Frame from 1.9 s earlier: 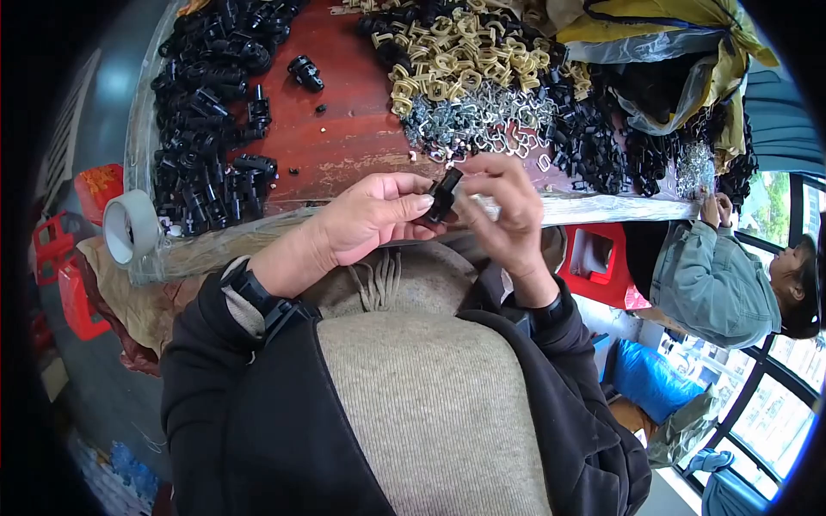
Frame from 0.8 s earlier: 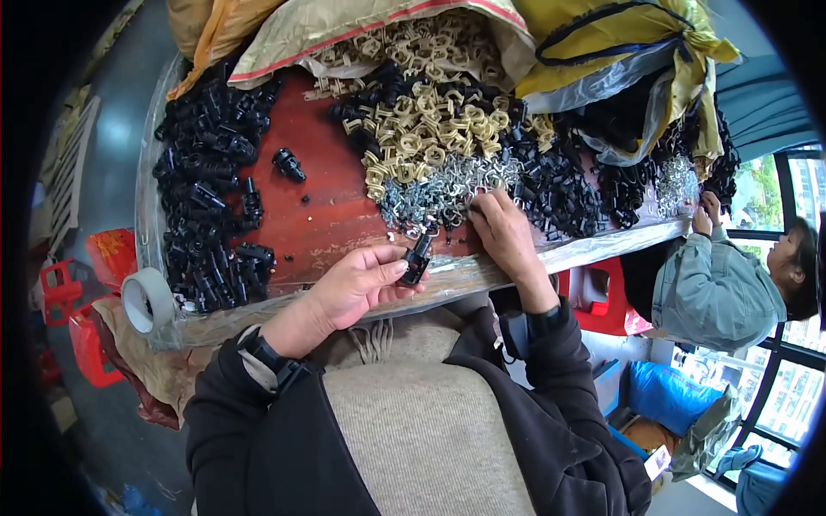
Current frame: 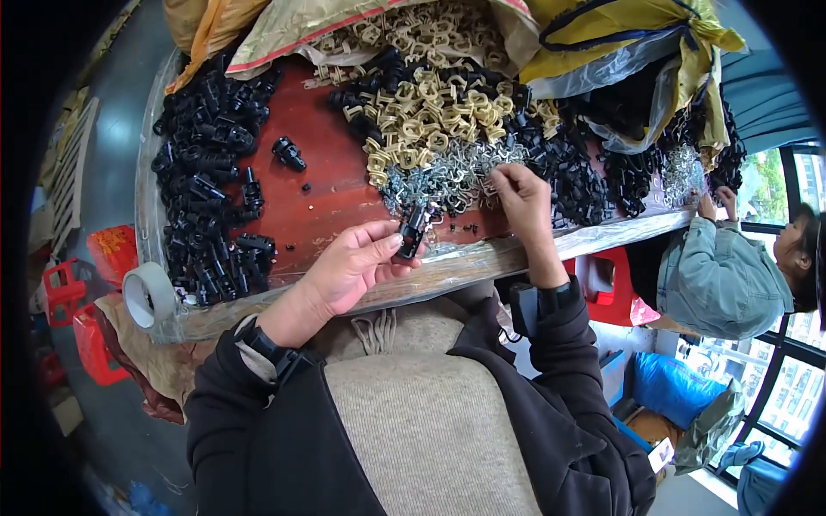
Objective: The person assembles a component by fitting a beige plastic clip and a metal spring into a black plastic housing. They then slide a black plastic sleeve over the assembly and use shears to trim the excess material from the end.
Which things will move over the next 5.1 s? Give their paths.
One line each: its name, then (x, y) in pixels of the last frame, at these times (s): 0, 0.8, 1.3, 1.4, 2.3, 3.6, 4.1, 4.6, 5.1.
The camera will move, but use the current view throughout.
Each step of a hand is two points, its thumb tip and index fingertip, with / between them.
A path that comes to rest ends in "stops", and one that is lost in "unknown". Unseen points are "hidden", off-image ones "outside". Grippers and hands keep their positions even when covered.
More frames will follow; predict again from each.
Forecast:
black plastic housing: (412, 233) (425, 227) (412, 233) (414, 225) (431, 260) (420, 261) (363, 235) (379, 217) (429, 212)
bent metal spring clip: hidden (443, 231) (430, 243) (430, 244) (438, 262) hidden hidden hidden hidden
beige plastic clip: hidden hidden hidden hidden hidden hidden hidden (443, 187) (450, 221)
left hand: (396, 238)/(413, 232) (403, 232)/(426, 219) (385, 234)/(414, 227) (388, 225)/(413, 219) (410, 264)/(429, 257) (406, 272)/(423, 264) (352, 246)/(366, 238) (371, 227)/(383, 221) (416, 224)/(429, 212)
right hand: (492, 174)/(497, 170) (443, 230)/(435, 215) (434, 246)/(432, 242) (437, 242)/(440, 240) (439, 265)/(449, 265) (425, 277)/(433, 273) (385, 180)/(391, 171) (447, 191)/(447, 184) (460, 212)/(456, 212)

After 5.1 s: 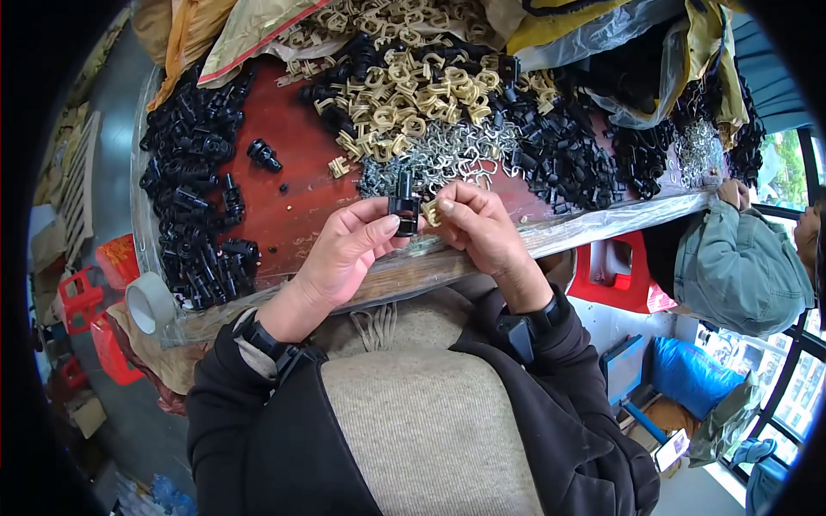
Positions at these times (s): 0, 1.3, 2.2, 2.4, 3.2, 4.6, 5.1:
black plastic housing: (404, 205) (385, 237) (402, 228) (378, 238) (387, 228) (397, 250) (419, 232)
beige plastic clip: (432, 212) (390, 249) (399, 239) (378, 245) (388, 227) (389, 251) (414, 239)
small black plastic clip: hidden hidden hidden hidden (396, 227) (399, 262) (427, 244)
left hand: (389, 219)/(406, 204) (369, 250)/(390, 234) (388, 242)/(404, 234) (367, 247)/(384, 236) (380, 231)/(394, 222) (377, 251)/(401, 240) (406, 246)/(420, 230)
right hand: (443, 201)/(439, 202) (393, 243)/(398, 241) (526, 158)/(535, 155) (526, 161)/(535, 159) (397, 237)/(393, 211) (397, 267)/(404, 251) (430, 249)/(443, 243)

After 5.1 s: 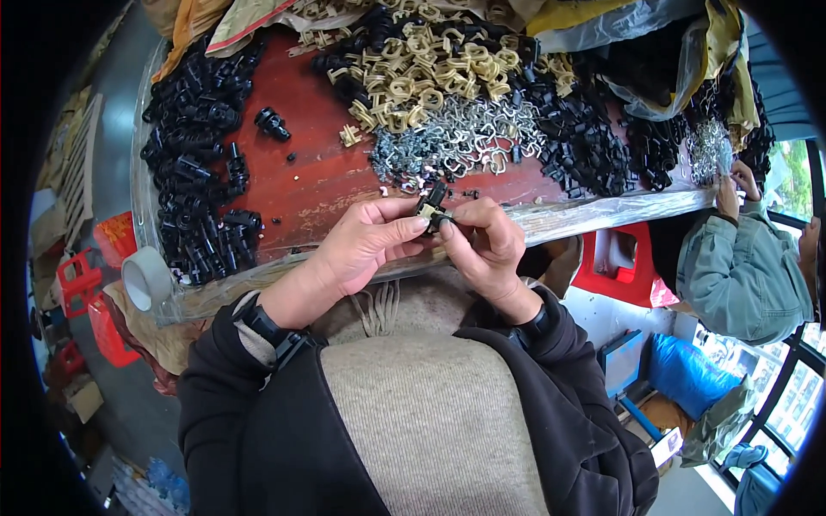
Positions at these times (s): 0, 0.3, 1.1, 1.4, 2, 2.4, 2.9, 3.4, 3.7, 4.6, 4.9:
black plastic housing: (432, 206) (434, 214) (416, 233) (416, 218) (408, 215) (398, 233) (386, 216) (407, 221) (416, 240) (413, 268) hidden
beige plastic clip: (427, 213) (430, 226) (415, 223) (410, 223) (404, 220) (392, 237) (376, 221) (399, 218) (412, 239) hidden hidden
black plastic sleeve: hidden hidden hidden hidden hidden (654, 143) (503, 200) (454, 226) (447, 241) (444, 277) hidden
left hand: (419, 220)/(433, 205) (421, 226)/(435, 212) (400, 239)/(415, 239) (403, 215)/(418, 224) (398, 214)/(411, 204) (383, 238)/(398, 221) (364, 219)/(383, 207) (400, 217)/(412, 208) (415, 239)/(423, 226) (415, 256)/(422, 225) (444, 263)/(444, 222)
right hand: (444, 224)/(457, 219) (452, 223)/(465, 216) (403, 259)/(412, 227) (530, 151)/(535, 132) (630, 83)/(638, 66) (690, 142)/(690, 125) (530, 180)/(480, 144) (435, 248)/(442, 202) (436, 265)/(437, 216) (443, 342)/(388, 238) (476, 316)/(460, 237)

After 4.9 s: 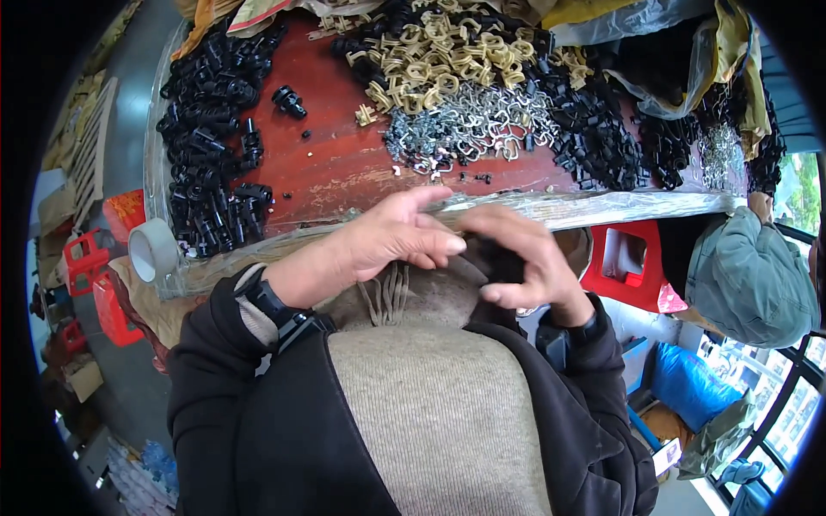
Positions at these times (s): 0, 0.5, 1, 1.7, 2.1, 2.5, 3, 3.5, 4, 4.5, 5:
black plastic housing: (289, 102) (289, 102) (299, 114) (315, 134) (380, 145) (402, 164) (377, 183) (373, 177) (422, 172) (439, 192) (418, 214)
left hand: (453, 242)/(455, 205) (291, 118)/(296, 80) (289, 126)/(292, 120) (326, 146)/(326, 125) (405, 161)/(407, 152) (426, 177)/(422, 170) (397, 187)/(395, 183) (403, 188)/(403, 188) (414, 156)/(441, 157) (426, 179)/(448, 181) (410, 212)/(433, 209)
right hand: (484, 298)/(470, 218) (606, 251)/(617, 243) (439, 174)/(435, 166) (419, 158)/(425, 152) (444, 153)/(445, 164) (433, 159)/(428, 174) (411, 187)/(410, 194) (414, 188)/(419, 191) (448, 182)/(454, 183) (448, 205)/(447, 193) (427, 228)/(424, 220)

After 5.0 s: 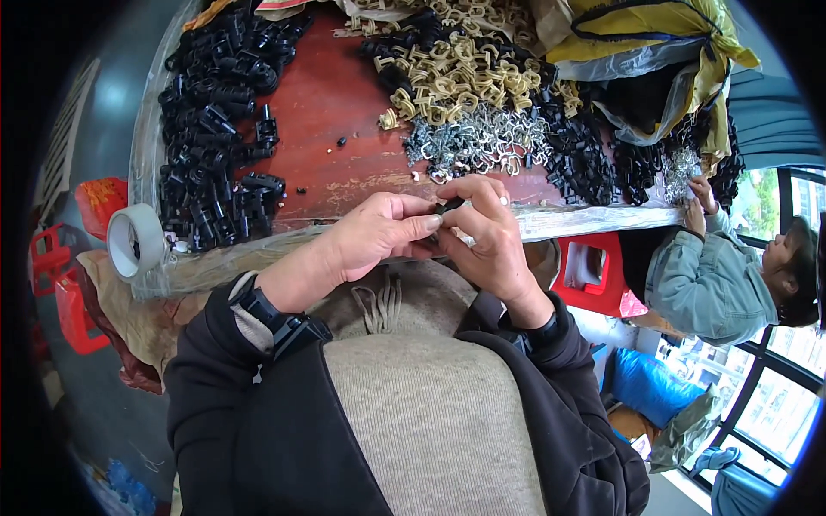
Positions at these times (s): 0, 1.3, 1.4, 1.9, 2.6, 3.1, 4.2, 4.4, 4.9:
black plastic housing: (441, 218) (444, 191) (435, 196) (423, 190) (467, 169) (441, 192) (460, 193) (451, 197) (366, 185)
bent metal spring clip: hidden hidden hidden hidden (476, 185) (458, 204) (462, 202) hidden hidden
left hand: (435, 216)/(450, 215) (428, 190)/(440, 188) (418, 197)/(433, 191) (406, 192)/(422, 187) (446, 171)/(462, 163) (418, 189)/(444, 186) (445, 194)/(455, 189) (437, 203)/(447, 195) (349, 198)/(365, 186)
right hand: (445, 232)/(448, 223) (498, 177)/(502, 171) (503, 163)/(509, 158) (516, 159)/(519, 160) (480, 192)/(476, 198) (459, 207)/(467, 206) (466, 206)/(476, 205) (454, 217)/(465, 210) (401, 131)/(399, 117)

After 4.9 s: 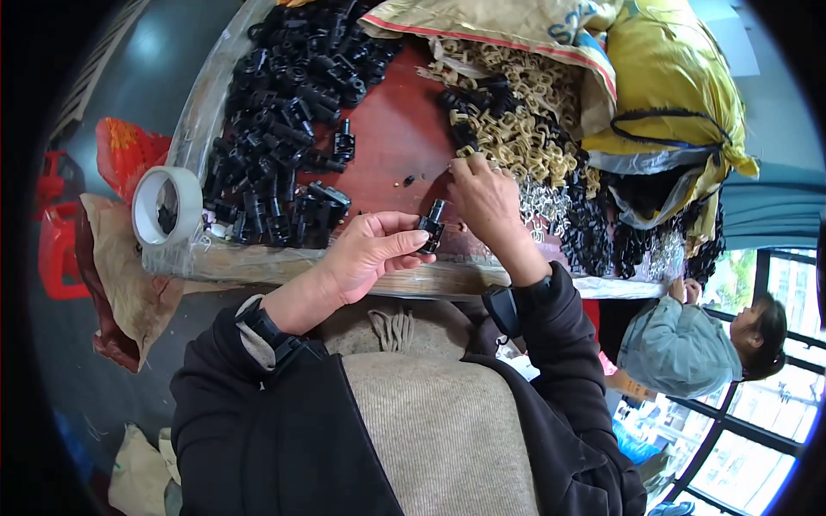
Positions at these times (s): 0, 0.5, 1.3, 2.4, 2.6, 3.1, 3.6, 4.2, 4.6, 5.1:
black plastic housing: (431, 226) (449, 222) (494, 239) (484, 234) (498, 233) (500, 251) (491, 251) (502, 250) (495, 258) (464, 248)
beige plastic clip: hidden (475, 223) (490, 245) (478, 242) (493, 242) (495, 256) (486, 250) (476, 251) (468, 252) (460, 252)
small black plastic clip: hidden hidden hidden hidden (559, 241) (506, 260) hidden hidden hidden hidden
left hand: (417, 234)/(427, 225) (434, 229)/(441, 223) (485, 243)/(488, 240) (480, 241)/(481, 230) (494, 242)/(495, 228) (492, 259)/(495, 244) (479, 257)/(488, 254) (488, 244)/(490, 249) (478, 253)/(485, 256) (464, 244)/(465, 240)
right hand: (456, 181)/(458, 168) (482, 221)/(473, 218) (499, 248)/(500, 230) (578, 236)/(578, 239) (566, 236)/(560, 240) (512, 255)/(510, 252) (489, 262)/(500, 256) (503, 265)/(517, 267) (486, 277)/(503, 276) (607, 182)/(623, 182)

